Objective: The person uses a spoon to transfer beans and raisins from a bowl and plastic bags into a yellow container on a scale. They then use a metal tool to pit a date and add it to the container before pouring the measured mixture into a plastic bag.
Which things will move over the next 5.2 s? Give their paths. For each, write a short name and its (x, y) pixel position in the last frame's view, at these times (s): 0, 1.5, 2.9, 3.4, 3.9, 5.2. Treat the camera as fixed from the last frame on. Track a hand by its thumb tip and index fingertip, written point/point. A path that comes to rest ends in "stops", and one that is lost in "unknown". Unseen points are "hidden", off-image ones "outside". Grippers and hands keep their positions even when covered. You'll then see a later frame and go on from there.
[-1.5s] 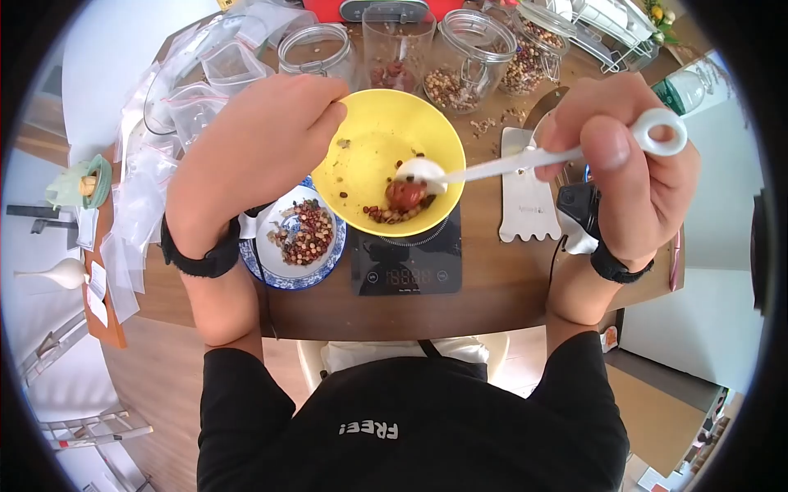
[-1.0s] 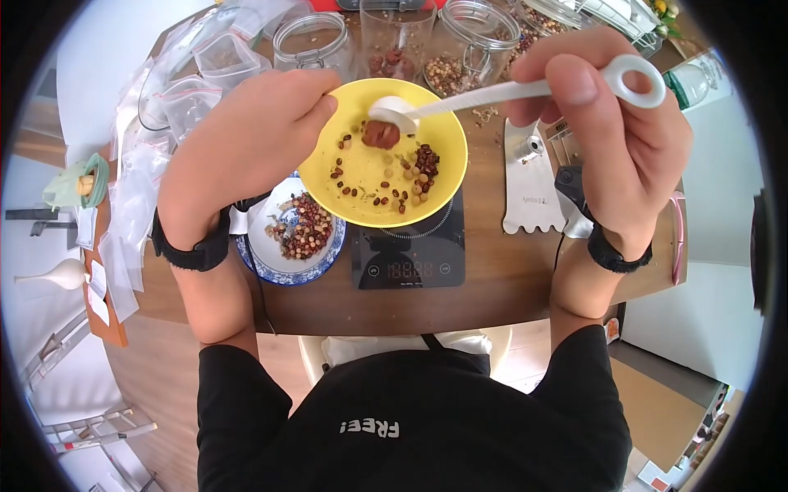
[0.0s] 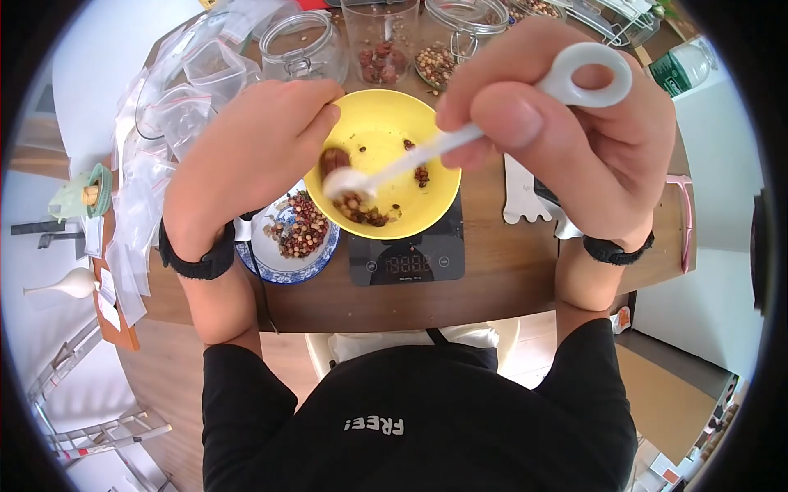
yellow bowl: (383, 164) (380, 157) (375, 157) (376, 157) (371, 152) (347, 125)
white long-handled spoon: (458, 138) (508, 83) (510, 153) (519, 96) (508, 102) (446, 38)
red date: (335, 162) (396, 135) (342, 192) (369, 175) (395, 159) (348, 115)
mixed beans and raisins: (363, 212) (374, 180) (385, 208) (394, 196) (387, 199) (371, 171)
left hand: (332, 107)/(317, 114) (327, 104)/(322, 100) (323, 101)/(314, 107) (322, 101)/(315, 103) (318, 102)/(315, 98) (273, 82)/(268, 94)
right hand: (509, 90)/(486, 104) (535, 47)/(514, 52) (552, 104)/(523, 113) (616, 72)/(550, 69) (576, 85)/(537, 85) outside

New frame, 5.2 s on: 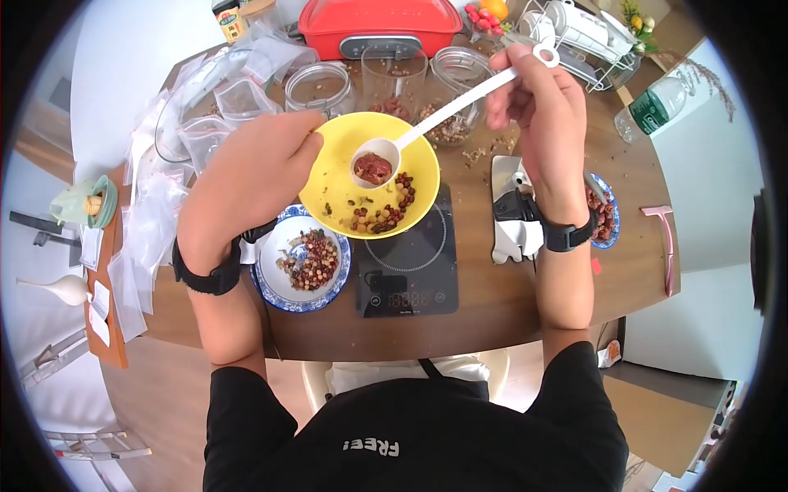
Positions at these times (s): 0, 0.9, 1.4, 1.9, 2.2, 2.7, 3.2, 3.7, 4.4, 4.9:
yellow bowl: (369, 175) (349, 156) (353, 157) (353, 159) (358, 161) (366, 162) (365, 164) (368, 156) (339, 132) (332, 112)
white long-handled spoon: (453, 108) (468, 71) (489, 41) (496, 37) (497, 118) (443, 152) (470, 149) (453, 147) (396, 104) (441, 69)
red date: (373, 167) (377, 105) (412, 33) hidden hidden hidden hidden hidden hidden hidden
mixed beans and raisins: (387, 214) (367, 191) (369, 190) (368, 194) (366, 194) (371, 195) (373, 196) (364, 200) (299, 149) (327, 95)
left hand: (313, 132)/(304, 140) (299, 122)/(296, 128) (302, 124)/(301, 125) (303, 124)/(299, 126) (311, 125)/(310, 116) (324, 115)/(324, 107) (323, 119)/(325, 109) (318, 123)/(312, 116) (274, 112)/(273, 109) (274, 98)/(270, 98)
right hand: (518, 51)/(489, 66) (552, 46)/(521, 50) (537, 43)/(513, 40) (539, 49)/(515, 39) (607, 104)/(548, 82) (471, 181)/(461, 155) (494, 162)/(485, 149) (484, 106)/(469, 124) (457, 68)/(434, 81) (515, 51)/(489, 57)

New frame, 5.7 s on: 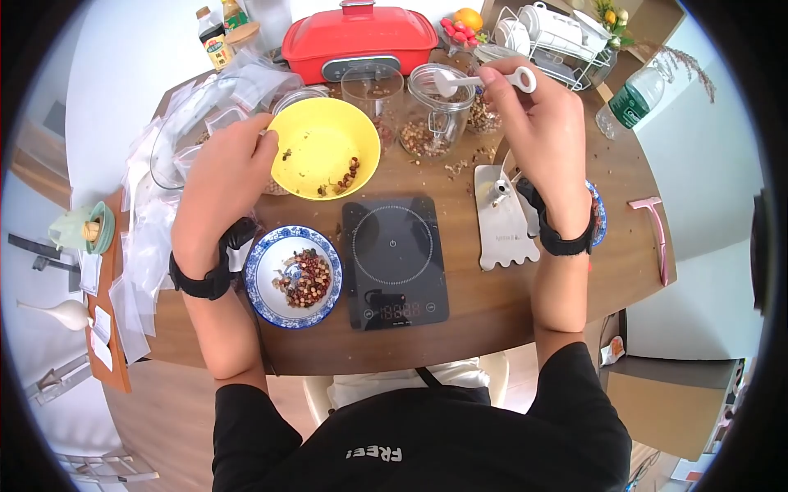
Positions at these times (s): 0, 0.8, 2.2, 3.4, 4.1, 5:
yellow bowl: (323, 149) (334, 143) (340, 171) (308, 127) (322, 140) (350, 176)
white long-handled spoon: (480, 81) (469, 120) (397, 155) (400, 93) (525, 54) (444, 142)
mixed beans and raisins: (341, 181) (345, 170) (325, 213) (310, 126) hidden hidden
left hand: (271, 132)/(268, 134) (282, 124)/(289, 96) (297, 145)/(298, 130) (250, 122)/(253, 116) (269, 129)/(269, 122) (300, 143)/(302, 122)
right hand: (488, 76)/(491, 76) (572, 116)/(520, 99) (414, 125)/(404, 138) (470, 69)/(441, 78) (565, 49)/(548, 49) (518, 140)/(480, 125)

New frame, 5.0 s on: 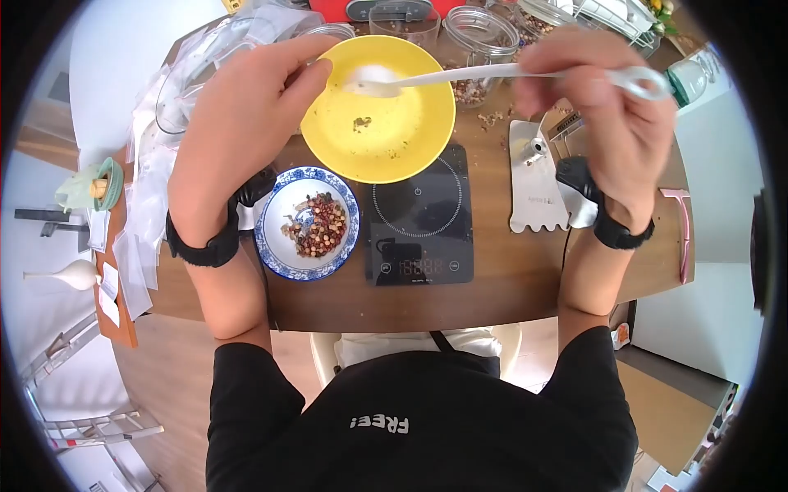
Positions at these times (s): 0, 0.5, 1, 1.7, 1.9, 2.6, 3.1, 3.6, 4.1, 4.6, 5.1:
yellow bowl: (377, 109) (377, 114) (364, 90) (379, 59) (413, 2) (499, 5) outside (411, 159) (420, 186) (423, 196) (423, 196)
white long-handled spoon: (505, 70) (474, 118) (456, 30) (547, 22) (577, 22) (653, 56) (709, 85) (680, 137) (533, 159) (463, 153) (492, 159)
left hand: (320, 68)/(323, 48) (328, 74)/(333, 57) (300, 60)/(301, 56) (331, 46)/(329, 44) outside outside outside (388, 139)/(381, 130) (395, 165)/(388, 154) (396, 189)/(369, 202) (436, 236)/(422, 209)
right hand: (599, 82)/(548, 59) (513, 92)/(494, 100) (524, 0)/(489, 14) (548, 22)/(551, 28) (581, 20)/(578, 30) (665, 44)/(655, 64) unknown

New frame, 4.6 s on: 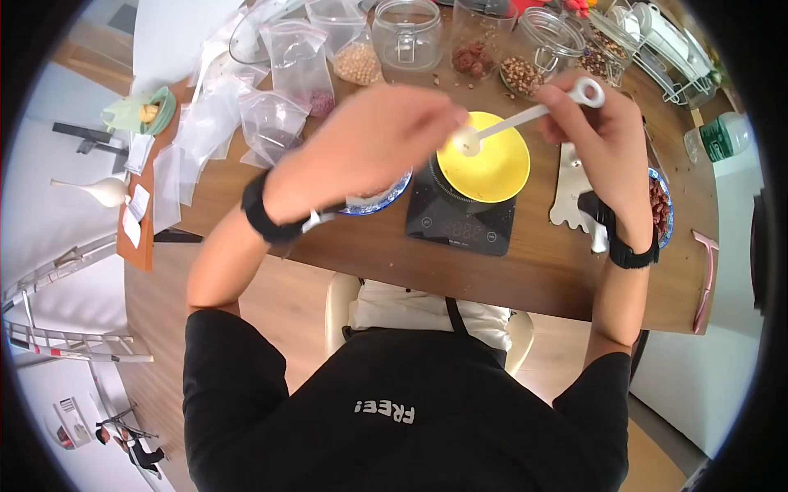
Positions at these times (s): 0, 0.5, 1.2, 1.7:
white long-handled spoon: (526, 116) (547, 144) (527, 154) (531, 155)
left hand: (462, 131)/(433, 142) (488, 187)/(480, 159) (455, 99)/(442, 43) (473, 173)/(482, 116)
right hand: (543, 98)/(541, 106) (576, 134)/(559, 131) (546, 156)/(531, 146) (549, 152)/(530, 146)

